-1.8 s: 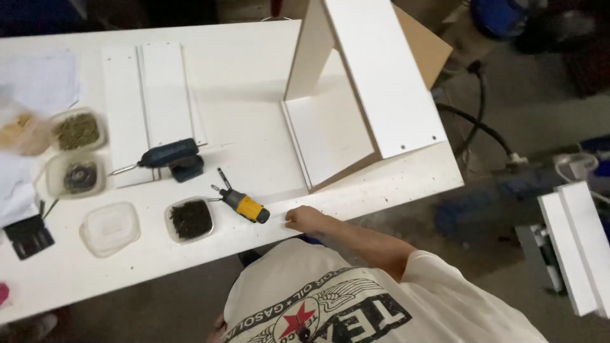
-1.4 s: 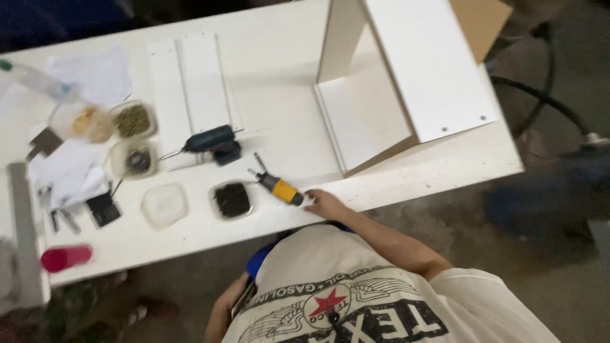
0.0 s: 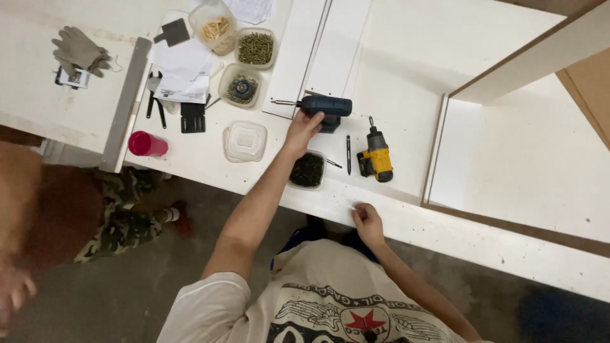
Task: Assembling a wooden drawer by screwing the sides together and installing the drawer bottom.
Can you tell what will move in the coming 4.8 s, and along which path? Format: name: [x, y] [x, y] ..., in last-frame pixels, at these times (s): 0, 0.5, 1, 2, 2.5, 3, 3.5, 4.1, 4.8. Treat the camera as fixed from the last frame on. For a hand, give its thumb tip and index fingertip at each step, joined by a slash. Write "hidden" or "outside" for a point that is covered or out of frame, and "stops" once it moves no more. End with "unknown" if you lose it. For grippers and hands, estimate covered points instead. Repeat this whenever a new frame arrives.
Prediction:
yellow and black impact driver: [378, 157] [378, 157] [378, 157] [372, 206] [398, 215] [399, 219] [394, 204] [375, 209] [383, 246]
short driver bit: [371, 121] [371, 121] [371, 121] [339, 184] [312, 154] [293, 132] stops
long driver bit: [334, 163] [334, 163] [334, 163] [334, 163] [334, 163] [339, 167] [348, 172] [341, 192] [351, 197]
left hand: [328, 113]/[319, 105] [276, 165]/[269, 160] [284, 175]/[284, 174] [341, 189]/[346, 185] [299, 133]/[298, 131] [335, 164]/[334, 164] [345, 169]/[348, 170] [341, 191]/[343, 187] [303, 178]/[309, 172]
right hand: [356, 211]/[359, 207] [337, 200]/[338, 195] [342, 178]/[341, 176] [349, 211]/[352, 219] [373, 215]/[375, 227] [371, 219]/[375, 229] [366, 208]/[370, 217] [352, 216]/[361, 207] [359, 235]/[359, 246]

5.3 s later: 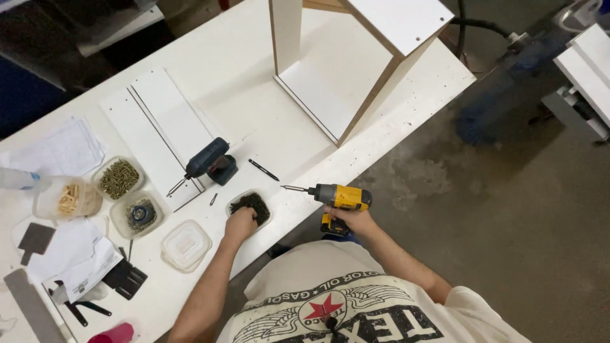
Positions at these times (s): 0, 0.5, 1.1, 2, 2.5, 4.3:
yellow and black impact driver: [343, 197] [424, 171] [484, 145] outside outside hidden
long driver bit: [295, 189] [361, 166] [418, 140] outside [474, 0] hidden
black screw: hidden [333, 167] [389, 140] [429, 30] [425, 38] hidden
left hand: [253, 222]/[254, 217] [342, 166]/[334, 158] [410, 135]/[404, 127] [443, 27]/[450, 10] [435, 39]/[437, 22] [418, 65]/[417, 45]
right hand: [323, 209]/[330, 214] [397, 181]/[401, 181] [450, 123]/[445, 121] outside outside unknown

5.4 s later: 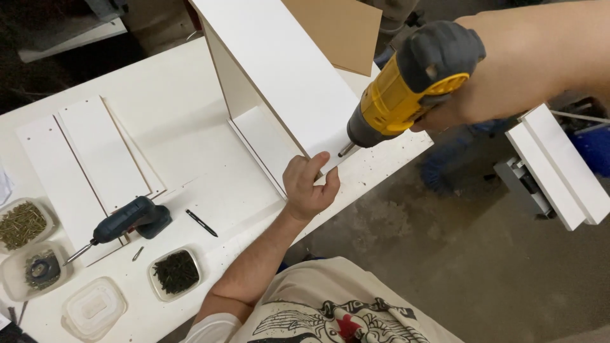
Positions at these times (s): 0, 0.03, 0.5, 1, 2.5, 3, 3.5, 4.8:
yellow and black impact driver: [410, 88] [409, 88] [503, 249] [371, 223] hidden hidden [111, 322] [107, 323]
long driver bit: [347, 149] [347, 148] [377, 184] [321, 202] hidden hidden hidden [66, 297]
white wooden drawer frame: [278, 95] [278, 95] [278, 95] [278, 95] [263, 114] [270, 122] [296, 154] [300, 124]
left hand: [332, 168]/[328, 152] [331, 168]/[328, 153] [323, 168]/[322, 161] [297, 204]/[297, 197] unknown
right hand: [477, 99]/[460, 87] [477, 99]/[460, 87] [494, 251]/[471, 212] [359, 241]/[363, 238] [265, 152]/[315, 95] [260, 157]/[309, 104] [321, 226]/[362, 173] [389, 127]/[391, 124]

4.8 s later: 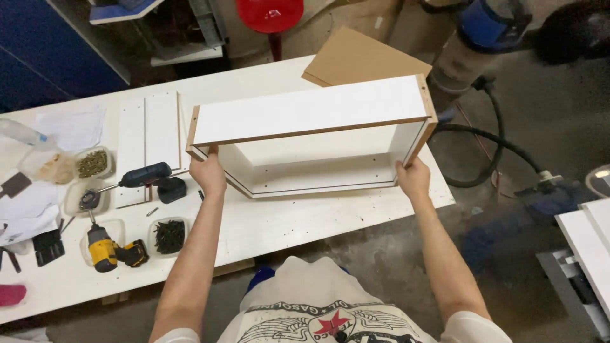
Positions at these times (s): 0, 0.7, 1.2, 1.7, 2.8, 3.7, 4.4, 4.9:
white wooden drawer frame: [313, 138] [298, 136] [294, 135] [296, 136] [286, 133] [299, 150] stops
brown fiberboard panel: [362, 59] [362, 59] [362, 59] [362, 59] [382, 61] outside [307, 59] [307, 59]
left hand: [213, 144]/[205, 140] [213, 150]/[210, 151] [204, 134]/[198, 127] [217, 119]/[201, 108] [318, 91]/[305, 90] [287, 81]/[281, 73] [189, 129]/[186, 123] [198, 135]/[196, 129]
right hand: [398, 162]/[400, 159] [368, 147]/[374, 141] [393, 100]/[398, 99] [412, 105]/[406, 111] [408, 95]/[416, 99] [469, 35]/[470, 30] [404, 61]/[416, 48] [389, 71]/[403, 58]

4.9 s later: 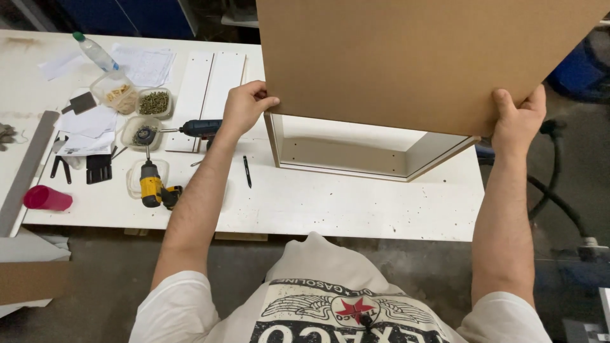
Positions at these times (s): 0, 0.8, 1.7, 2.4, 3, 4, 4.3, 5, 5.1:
brown fiberboard panel: [415, 52] [369, 58] [409, 61] [405, 61] [372, 70] [393, 77] [402, 79] [382, 86] [382, 85]
left hand: [276, 101]/[276, 95] [270, 106]/[265, 97] [278, 111]/[273, 111] [272, 100]/[269, 100] [264, 99]/[261, 96] [271, 101]/[265, 101] [269, 99]/[263, 98] [271, 106]/[267, 103] [273, 106]/[269, 104]
right hand: [499, 87]/[516, 77] [486, 94]/[506, 84] [484, 116]/[494, 100] [482, 120]/[491, 101] [479, 117]/[488, 104] [478, 116]/[487, 105] [482, 117]/[491, 108] [465, 133]/[472, 122] [469, 126]/[476, 116]

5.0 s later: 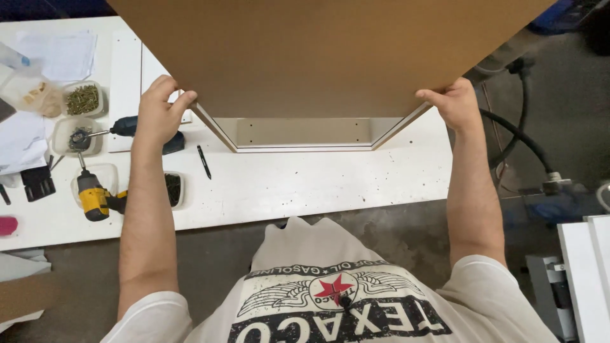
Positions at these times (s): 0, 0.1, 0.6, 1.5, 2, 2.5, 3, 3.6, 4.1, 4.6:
brown fiberboard panel: [319, 52] [318, 52] [329, 53] [312, 69] [315, 88] [316, 103] [310, 122] stops
left hand: [195, 93]/[190, 89] [197, 92]/[192, 91] [196, 99]/[199, 90] [202, 102]/[199, 91] [207, 105]/[202, 102] [208, 106]/[205, 88] [208, 106]/[200, 101] [324, 86]/[312, 55] [324, 86]/[311, 55] [325, 91]/[310, 55]
right hand: [415, 95]/[421, 82] [417, 87]/[423, 76] [424, 88]/[428, 73] [408, 98]/[415, 84] [410, 96]/[418, 86] [412, 97]/[427, 79] [413, 91]/[423, 90] [305, 171]/[303, 152] [294, 168]/[289, 145] [266, 171]/[265, 154]

